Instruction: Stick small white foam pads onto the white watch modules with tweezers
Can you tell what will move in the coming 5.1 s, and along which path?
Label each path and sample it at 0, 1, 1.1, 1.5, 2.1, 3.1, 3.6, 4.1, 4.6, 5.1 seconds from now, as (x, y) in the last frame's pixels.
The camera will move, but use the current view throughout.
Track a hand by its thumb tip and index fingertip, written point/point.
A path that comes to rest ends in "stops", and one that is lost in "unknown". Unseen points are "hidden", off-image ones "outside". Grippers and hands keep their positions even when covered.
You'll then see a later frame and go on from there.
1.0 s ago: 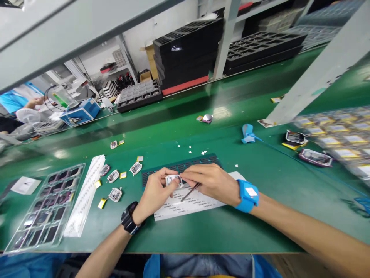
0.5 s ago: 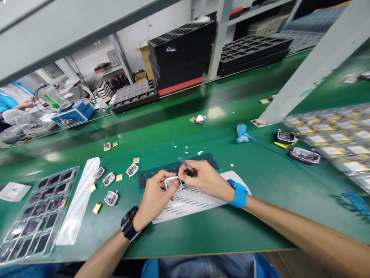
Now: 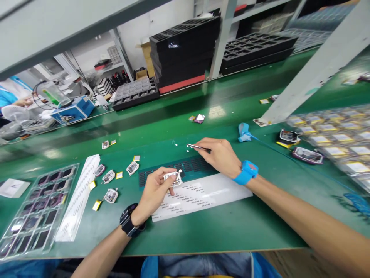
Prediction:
white watch module: (172, 178) (174, 181) (174, 181) (173, 185) (176, 184) (186, 195) (185, 195) (185, 195) (166, 175) (170, 175)
metal tweezers: (198, 148) (189, 174) (188, 174) (194, 172) (193, 173) (223, 169) (225, 176) (222, 177) (218, 153) (211, 165)
small white foam pad: hidden hidden hidden hidden hidden hidden hidden hidden (198, 175) (178, 177)
left hand: (181, 174)/(178, 173) (183, 178)/(178, 176) (182, 177)/(178, 177) (181, 180)/(178, 180) (180, 178)/(179, 178) (191, 190)/(190, 182) (197, 195)/(193, 189) (197, 196)/(194, 189) (170, 174)/(170, 174) (174, 171)/(168, 165)
right hand: (194, 149)/(188, 153) (179, 173)/(177, 179) (177, 173)/(178, 179) (178, 178)/(177, 180) (182, 177)/(178, 181) (211, 163)/(216, 183) (209, 189)/(215, 186) (206, 190)/(215, 187) (202, 163)/(205, 164) (186, 169)/(195, 170)

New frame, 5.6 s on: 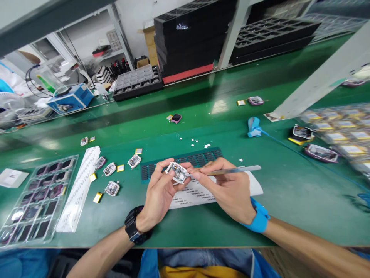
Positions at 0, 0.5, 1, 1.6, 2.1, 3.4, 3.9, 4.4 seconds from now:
white watch module: (177, 172) (178, 173) (173, 172) (164, 163) (171, 167) (181, 175) stops
metal tweezers: (225, 171) (226, 173) (230, 161) (203, 153) (201, 157) (206, 176) (214, 169) (217, 173)
left hand: (178, 168)/(173, 161) (180, 169)/(172, 163) (186, 171)/(170, 161) (174, 162)/(163, 155) (175, 169)/(173, 162) (190, 180)/(192, 165) (188, 191)/(192, 165) (187, 193)/(192, 166)
right hand: (193, 173)/(199, 174) (191, 174)/(200, 176) (199, 163)/(205, 165) (188, 164)/(192, 163) (186, 166)/(190, 168) (186, 181)/(187, 185) (194, 182)/(195, 182) (194, 182)/(195, 184)

